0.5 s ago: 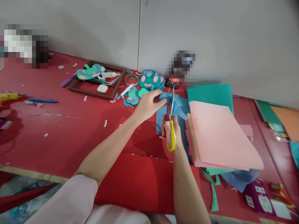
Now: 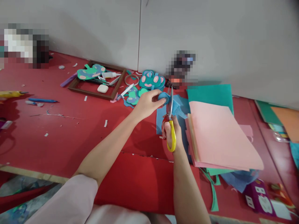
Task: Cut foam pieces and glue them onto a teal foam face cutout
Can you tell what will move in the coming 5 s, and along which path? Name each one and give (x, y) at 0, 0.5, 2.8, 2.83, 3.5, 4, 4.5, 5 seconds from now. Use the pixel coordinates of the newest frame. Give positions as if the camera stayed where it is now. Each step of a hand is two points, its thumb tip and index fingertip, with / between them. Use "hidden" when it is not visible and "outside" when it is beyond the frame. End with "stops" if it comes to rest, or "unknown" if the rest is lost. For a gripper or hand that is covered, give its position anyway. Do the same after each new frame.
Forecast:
scissors with yellow and red handles: (170, 119) (169, 119) (168, 121) (168, 121) (178, 117) (173, 117) (172, 116) (154, 116)
blue foam circle: (164, 98) (163, 96) (161, 99) (161, 98) (161, 98) (160, 96) (161, 97) (152, 82)
blue foam offcut: (177, 106) (176, 107) (163, 113) (163, 113) (157, 112) (157, 112) (157, 112) hidden
left hand: (165, 100)/(164, 102) (165, 98)/(164, 100) (162, 101)/(159, 103) (162, 101)/(159, 103) (162, 99)/(159, 101) (162, 98)/(159, 99) (162, 98)/(160, 99) (156, 84)/(155, 88)
right hand: (164, 123)/(164, 117) (163, 123)/(163, 119) (164, 123)/(162, 119) (164, 123)/(162, 119) (171, 117)/(174, 115) (174, 120)/(181, 114) (173, 127)/(175, 115) (160, 128)/(157, 113)

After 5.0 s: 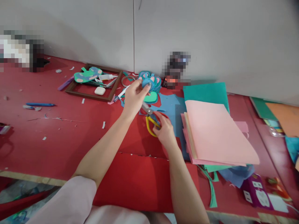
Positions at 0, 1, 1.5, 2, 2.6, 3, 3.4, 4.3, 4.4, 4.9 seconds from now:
scissors with yellow and red handles: (151, 116) (133, 124) stops
blue foam circle: (147, 83) (162, 111) (167, 110) (164, 109) (165, 112) (165, 112) (167, 112) (165, 109) stops
left hand: (151, 85)/(150, 88) (164, 113)/(162, 112) (161, 108)/(161, 108) (161, 109)/(160, 110) (162, 111)/(162, 112) (163, 112)/(162, 114) (165, 116)/(163, 118) (165, 114)/(163, 111) (165, 114)/(162, 111) (160, 112)/(159, 110)
right hand: (158, 127)/(154, 113) (167, 112)/(166, 113) (170, 109)/(170, 111) (174, 110)/(168, 111) (169, 112)/(167, 113) (170, 111)/(168, 113) (174, 111)/(169, 113) (168, 113)/(166, 111) stops

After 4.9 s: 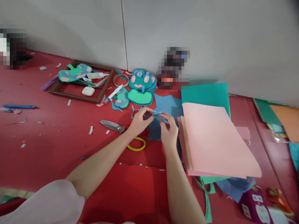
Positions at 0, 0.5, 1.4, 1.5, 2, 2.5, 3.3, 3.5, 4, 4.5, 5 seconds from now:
blue foam circle: (157, 113) (159, 114) (161, 115) (160, 114) (169, 113) (167, 113) (166, 113) (168, 113) (160, 114) (169, 112) (160, 115)
right hand: (163, 120)/(159, 114) (163, 117)/(163, 115) (164, 117)/(164, 115) (164, 117)/(163, 115) (174, 116)/(172, 116) (173, 116)/(170, 117) (171, 116)/(169, 116) (171, 116)/(169, 116) (166, 117)/(164, 117) (171, 116)/(170, 116) (165, 117)/(165, 117)

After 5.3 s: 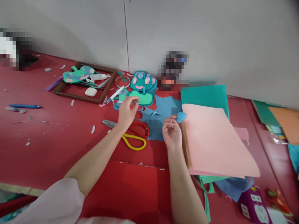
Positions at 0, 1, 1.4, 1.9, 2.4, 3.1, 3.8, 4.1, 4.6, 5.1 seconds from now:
blue foam circle: (181, 116) (181, 122) (180, 123) (178, 122) (181, 123) (181, 120) (177, 117) (166, 115) (161, 115) (164, 115)
blue foam circle: hidden hidden hidden hidden hidden hidden hidden hidden (156, 114) (149, 112)
teal and green foam face cutout: (142, 98) (146, 99) (145, 99) (141, 100) (153, 103) (153, 117) stops
left hand: (138, 104)/(140, 100) (139, 102)/(138, 96) (138, 104)/(138, 96) (134, 103)/(136, 94) (140, 102)/(140, 97) (146, 113)/(143, 113) (144, 114)/(143, 113) (147, 113)/(147, 112) (155, 116)/(154, 116) (145, 112)/(147, 110)
right hand: (173, 120)/(177, 117) (173, 123)/(176, 119) (172, 123)/(175, 119) (170, 122)/(173, 119) (173, 124)/(176, 119) (173, 121)/(177, 117) (171, 119)/(174, 118) (167, 117)/(168, 117) (164, 117)/(164, 118) (167, 117)/(168, 118)

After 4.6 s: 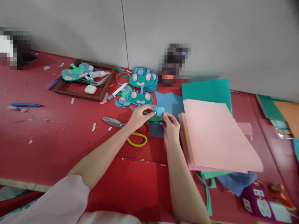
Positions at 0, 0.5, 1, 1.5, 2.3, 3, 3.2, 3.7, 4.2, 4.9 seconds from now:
blue foam circle: (156, 110) (149, 109) (149, 110) (149, 111) (146, 109) stops
left hand: (155, 113)/(154, 113) (145, 108)/(147, 107) (141, 105)/(145, 101) (145, 109)/(146, 107) (142, 111)/(141, 113) (142, 111)/(140, 113) (141, 112)/(140, 114) (142, 112)/(140, 114) (142, 112)/(140, 114) (142, 112)/(141, 111)

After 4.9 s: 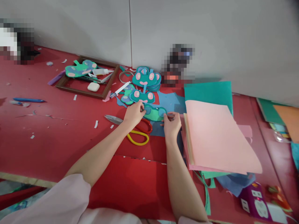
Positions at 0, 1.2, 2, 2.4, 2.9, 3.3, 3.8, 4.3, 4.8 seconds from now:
white pen: (122, 87) (122, 87) (122, 87) (122, 87) (122, 87) (122, 87) (122, 87) (122, 87) (118, 82)
left hand: (144, 111)/(143, 110) (146, 112)/(148, 107) (141, 101)/(143, 101) (141, 101)/(144, 101) (142, 101)/(144, 101) (146, 110)/(147, 108) (147, 113)/(148, 109) (135, 100)/(133, 95) (123, 98)/(122, 91)
right hand: (166, 114)/(168, 114) (169, 113)/(166, 110) (175, 115)/(174, 112) (175, 115)/(174, 112) (174, 115)/(173, 112) (174, 115)/(171, 111) (162, 115)/(163, 111) stops

